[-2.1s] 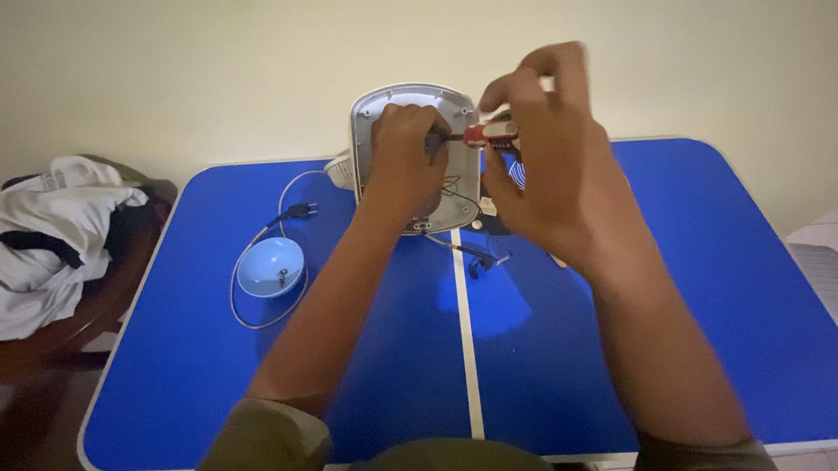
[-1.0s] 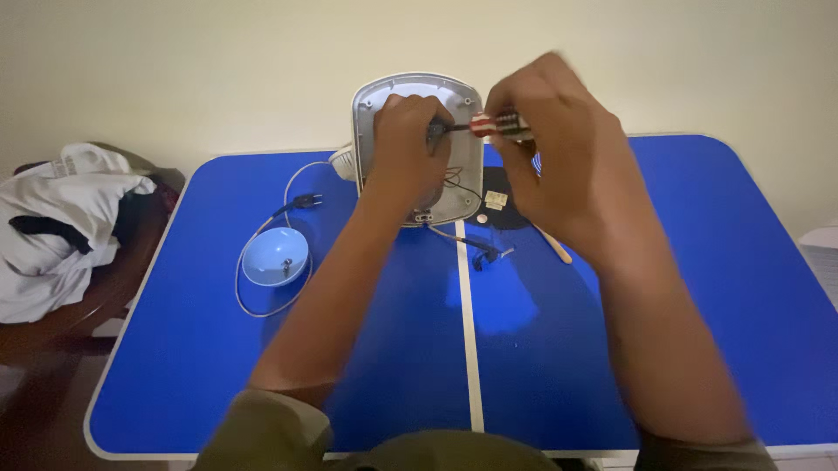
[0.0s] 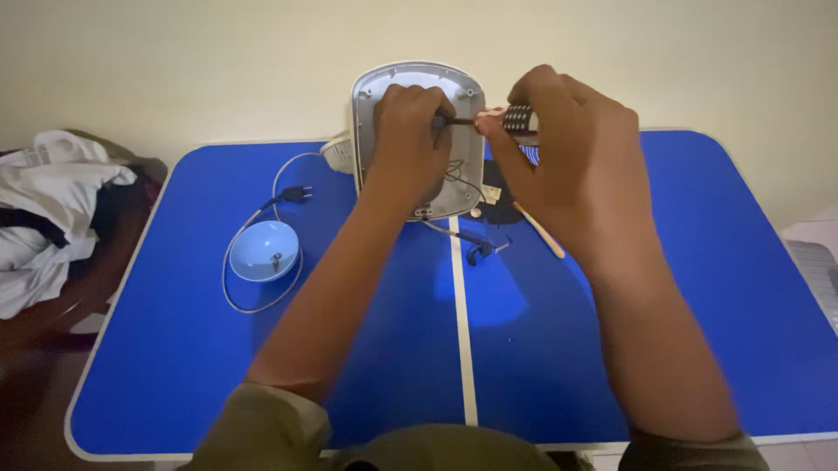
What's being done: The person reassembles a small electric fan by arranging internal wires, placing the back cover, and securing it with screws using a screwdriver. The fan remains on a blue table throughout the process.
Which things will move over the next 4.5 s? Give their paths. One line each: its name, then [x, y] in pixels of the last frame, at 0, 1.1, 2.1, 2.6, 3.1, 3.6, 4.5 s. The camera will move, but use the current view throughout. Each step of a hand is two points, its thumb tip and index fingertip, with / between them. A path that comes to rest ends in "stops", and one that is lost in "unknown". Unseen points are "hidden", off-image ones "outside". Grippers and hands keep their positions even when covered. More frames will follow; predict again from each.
white electric fan body: [418, 141] [419, 148] [399, 164] [415, 160] [458, 157] [476, 165] [487, 159]
red and white handled screwdriver: [490, 122] [484, 126] [503, 127] [491, 130] [531, 133] [539, 140] [546, 156]
left hand: [446, 130]/[447, 118] [449, 135]/[449, 125] [404, 157]/[425, 135] [408, 169]/[429, 139] [393, 226]/[381, 182] [421, 216]/[400, 169] [451, 208]/[445, 172]
right hand: [480, 117]/[517, 107] [474, 116]/[496, 109] [474, 151]/[479, 145] [462, 153]/[464, 151] [507, 152]/[519, 167] [517, 161]/[524, 172] [524, 171]/[526, 174]

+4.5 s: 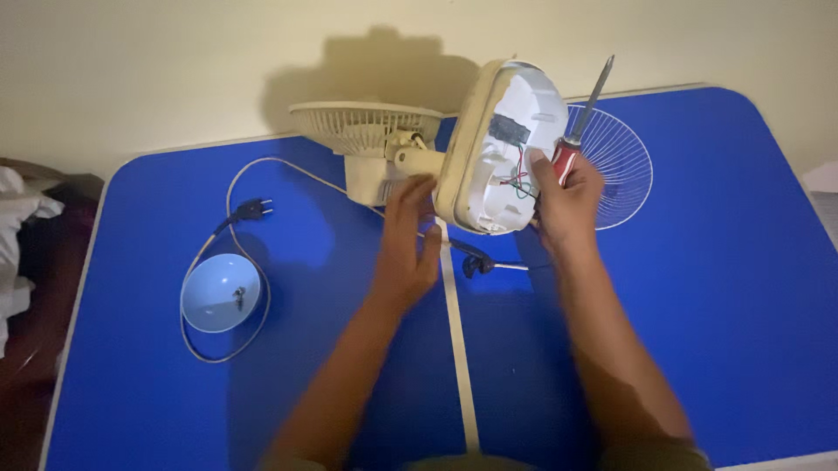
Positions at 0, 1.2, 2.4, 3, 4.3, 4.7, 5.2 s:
white electric fan body: [484, 150] [465, 164] [445, 156] [434, 152] [409, 148] stops
red and white handled screwdriver: [570, 148] [575, 235] [554, 284] [536, 318] stops
left hand: [439, 228]/[428, 180] [471, 237]/[436, 192] [442, 232]/[400, 182] [419, 222]/[399, 185] [400, 229]/[413, 215] [409, 238]/[407, 206] [391, 262]/[385, 180]
right hand: [534, 159]/[538, 164] [564, 248]/[568, 236] [545, 261]/[538, 261] [552, 195]/[535, 200] [476, 183]/[475, 178] [476, 182]/[476, 183] [453, 210]/[454, 195]

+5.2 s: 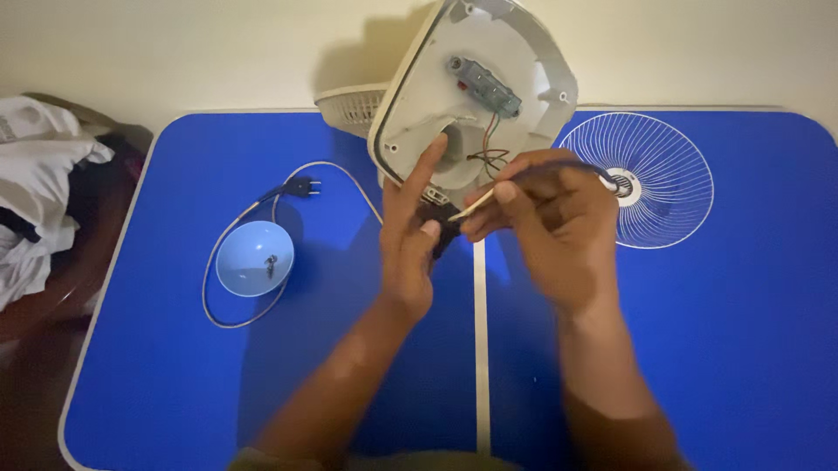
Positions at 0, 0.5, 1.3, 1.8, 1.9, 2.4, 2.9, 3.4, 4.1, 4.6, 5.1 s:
white electric fan body: [465, 110] [469, 113] [462, 107] [458, 112] [461, 113] [456, 109] [441, 105] [450, 110] [442, 108] [442, 106] [449, 109]
left hand: [432, 231]/[436, 145] [460, 212]/[444, 142] [439, 198]/[430, 139] [435, 202]/[430, 143] [436, 204]/[429, 146] [427, 198]/[421, 144] [414, 194]/[429, 146] [427, 198]/[415, 145] [417, 197]/[429, 145] [422, 197]/[412, 164] [432, 207]/[412, 169]
right hand: [503, 184]/[505, 169] [468, 203]/[477, 176] [538, 181]/[539, 181] [501, 177]/[499, 161] [487, 172]/[484, 154] [461, 173]/[456, 159] [511, 144]/[522, 114] [467, 131]/[468, 116] [459, 157]/[462, 118] [435, 183]/[435, 131] [436, 166]/[428, 149]

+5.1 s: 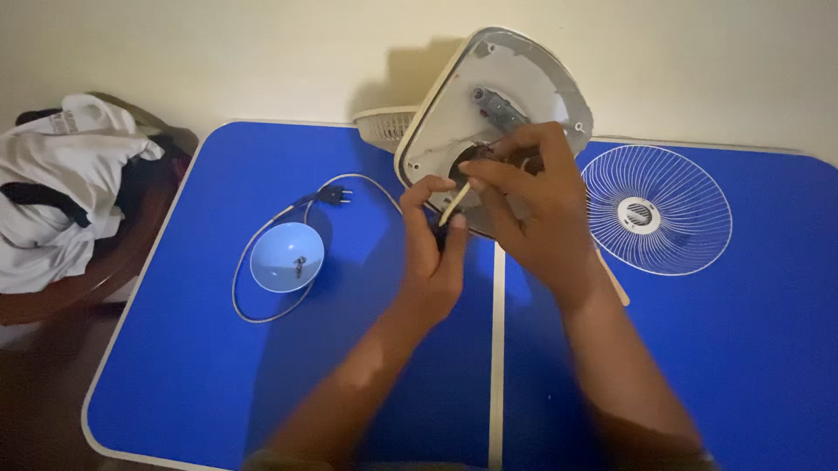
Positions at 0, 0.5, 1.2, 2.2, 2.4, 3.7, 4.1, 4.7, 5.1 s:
white electric fan body: [487, 131] [486, 130] [455, 129] [451, 129] [450, 131] [471, 120] stops
left hand: [464, 219]/[447, 183] [456, 233]/[444, 187] [402, 219]/[401, 191] [403, 242]/[391, 223] [373, 219]/[361, 193] [412, 185]/[385, 135] stops
right hand: [473, 181]/[467, 165] [473, 197]/[472, 178] [435, 195]/[447, 183] [436, 196]/[455, 188] [449, 195]/[463, 189] [467, 214]/[469, 203] [456, 218]/[459, 209] [460, 211]/[467, 209] [451, 216]/[456, 217]

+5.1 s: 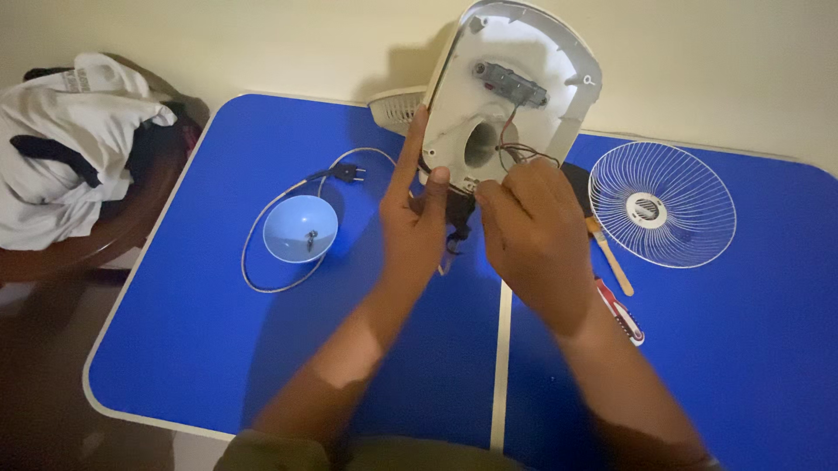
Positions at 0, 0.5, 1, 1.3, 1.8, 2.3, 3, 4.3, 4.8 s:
white electric fan body: [505, 105] [503, 106] [493, 108] [488, 109] [481, 113] stops
black base cover with stickers: [576, 187] [576, 187] [576, 187] [576, 187] [576, 187] [565, 190] [631, 134] [489, 117] [484, 111]
left hand: [444, 169]/[417, 115] [458, 185]/[414, 109] [465, 198]/[406, 119] [466, 191]/[401, 116] [459, 185]/[396, 122] [461, 184]/[395, 121] [459, 184]/[393, 123] [455, 183]/[389, 115] [453, 204]/[393, 117]
right hand: [478, 196]/[484, 196] [476, 193]/[478, 185] [488, 181]/[484, 147] [478, 163]/[481, 139] [600, 154]/[596, 154] [523, 231]/[532, 206] [607, 148]/[613, 155] [473, 154]/[579, 46] [473, 147]/[559, 49]

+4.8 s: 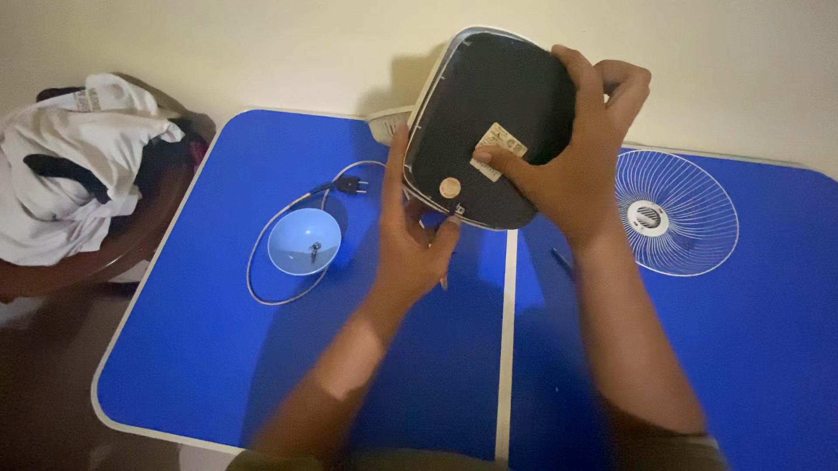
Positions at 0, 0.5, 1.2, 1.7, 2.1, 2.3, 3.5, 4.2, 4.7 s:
white electric fan body: [487, 127] [484, 127] [471, 137] [465, 145] [463, 148] [466, 148] [458, 190] [471, 184] [475, 191]
black base cover with stickers: [492, 131] [484, 131] [472, 140] [466, 150] [465, 152] [468, 151] [457, 203] [463, 199] [466, 207]
left hand: [459, 213]/[401, 129] [464, 202]/[407, 129] [445, 196]/[384, 129] [437, 205]/[380, 137] [438, 204]/[376, 141] [440, 205]/[380, 143] [421, 206]/[393, 170] [302, 232]/[311, 225] [317, 221]/[319, 221]
right hand: [478, 157]/[561, 63] [470, 154]/[544, 61] [553, 112]/[525, 84] [545, 129]/[531, 101] [500, 158]/[530, 101] [507, 159]/[528, 113] [497, 194]/[512, 148] [514, 182]/[532, 147] [515, 194]/[533, 157]

